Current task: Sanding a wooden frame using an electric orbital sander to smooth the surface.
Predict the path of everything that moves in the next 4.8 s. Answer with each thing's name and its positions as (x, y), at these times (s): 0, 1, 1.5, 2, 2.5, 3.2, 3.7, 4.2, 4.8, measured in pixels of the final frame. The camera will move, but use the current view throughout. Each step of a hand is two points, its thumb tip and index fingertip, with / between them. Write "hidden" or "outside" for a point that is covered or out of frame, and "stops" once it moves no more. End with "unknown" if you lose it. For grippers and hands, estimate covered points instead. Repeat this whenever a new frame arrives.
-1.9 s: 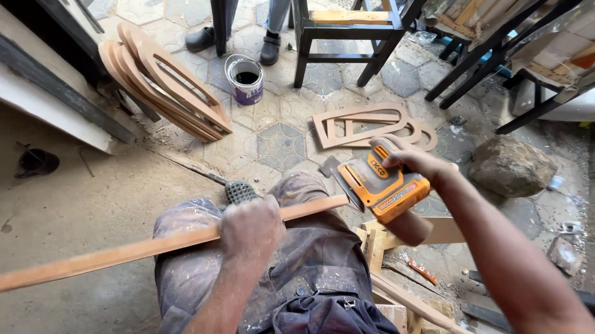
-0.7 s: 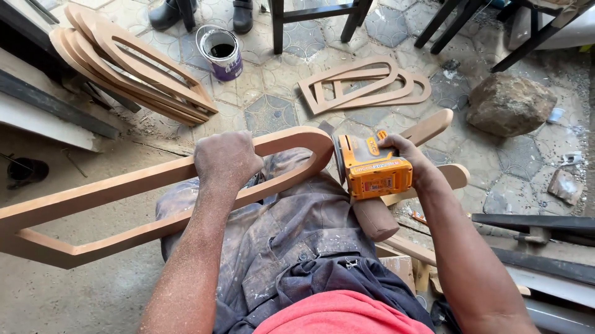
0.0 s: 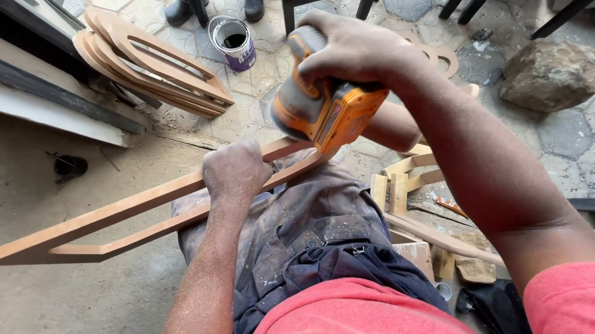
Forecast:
orange orbital sander: (330, 100) (356, 122) (383, 124) (393, 147) (342, 135) (380, 136) (344, 124) (337, 136) (295, 128)
arched wooden frame: (163, 206) (162, 231) (172, 207) (176, 204) (171, 211) (174, 201) (176, 209) (178, 204) (172, 217)
left hand: (257, 161)/(245, 166) (268, 179)/(260, 185) (260, 158)/(245, 172) (261, 161)/(255, 164) (267, 159)/(261, 162) (262, 144)/(257, 145) (208, 170)/(200, 179) (214, 171)/(206, 175) (219, 192)/(225, 200)
right hand: (311, 81)/(303, 33) (337, 101)/(320, 79) (388, 99)/(380, 73) (403, 118)/(398, 100) (318, 125)/(328, 64) (383, 114)/(388, 87) (332, 105)/(336, 49) (319, 125)/(316, 67) (247, 126)/(243, 90)

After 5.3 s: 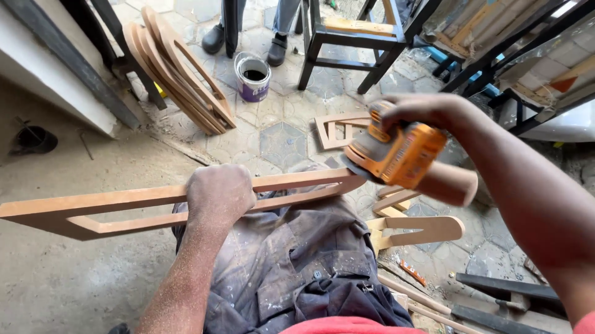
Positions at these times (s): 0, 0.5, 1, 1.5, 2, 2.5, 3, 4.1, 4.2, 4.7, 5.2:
orange orbital sander: (402, 151) (351, 142) (381, 152) (327, 142) (384, 148) (390, 154) (333, 140) (399, 181) (400, 175) (335, 145) (396, 156)
arched wooden frame: (186, 204) (200, 182) (199, 187) (196, 188) (195, 193) (200, 192) (202, 196) (205, 198) (205, 198) (209, 200) (213, 196)
left hand: (237, 186)/(231, 194) (243, 156)/(230, 157) (235, 165)/(220, 163) (245, 173)/(232, 176) (237, 176)/(223, 176) (241, 174)/(223, 177) (241, 180)/(227, 180) (243, 180)/(232, 179) (245, 179)/(233, 179) (249, 180)/(231, 187) (268, 173)/(257, 166)
right hand: (386, 130)/(373, 112) (333, 131)/(354, 85) (388, 141)/(402, 103) (313, 130)/(311, 75) (377, 131)/(378, 95) (389, 136)/(385, 103) (314, 126)/(314, 79) (408, 162)/(408, 140) (400, 157)/(400, 131) (320, 134)/(317, 83) (388, 146)/(404, 101)

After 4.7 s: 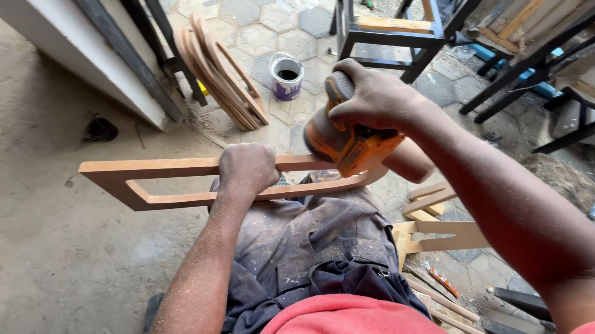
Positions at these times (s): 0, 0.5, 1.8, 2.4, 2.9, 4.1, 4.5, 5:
orange orbital sander: (351, 130) (413, 144) (456, 152) (355, 133) (398, 133) (395, 153) (321, 146) (398, 122)
arched wooden frame: (232, 181) (236, 175) (277, 175) (275, 174) (276, 178) (277, 192) (273, 183) (277, 158)
left hand: (269, 165)/(253, 170) (287, 155)/(277, 151) (289, 169)/(271, 170) (238, 168)/(227, 173) (239, 177)/(228, 179) (248, 192)/(234, 199) (245, 181)/(230, 191) (274, 122)/(241, 154)
right hand: (336, 118)/(336, 71) (405, 133)/(424, 89) (459, 145)/(479, 78) (343, 122)/(346, 68) (392, 126)/(395, 72) (376, 140)/(362, 113) (309, 138)/(292, 89) (394, 112)/(416, 67)

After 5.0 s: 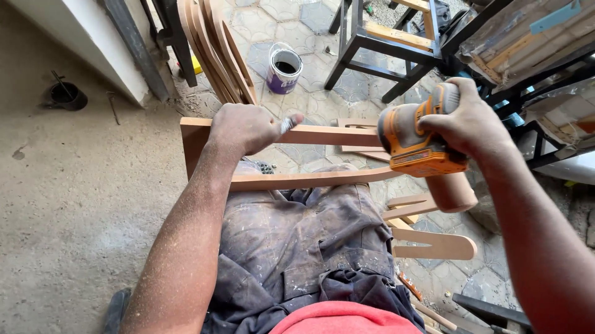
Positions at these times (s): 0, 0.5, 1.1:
orange orbital sander: (423, 137) (338, 135) (447, 140)
left hand: (301, 118)/(258, 146) (276, 106)/(245, 130) (298, 143)/(259, 144)
right hand: (423, 127)/(451, 85) (331, 137)/(364, 74) (387, 124)/(405, 71)

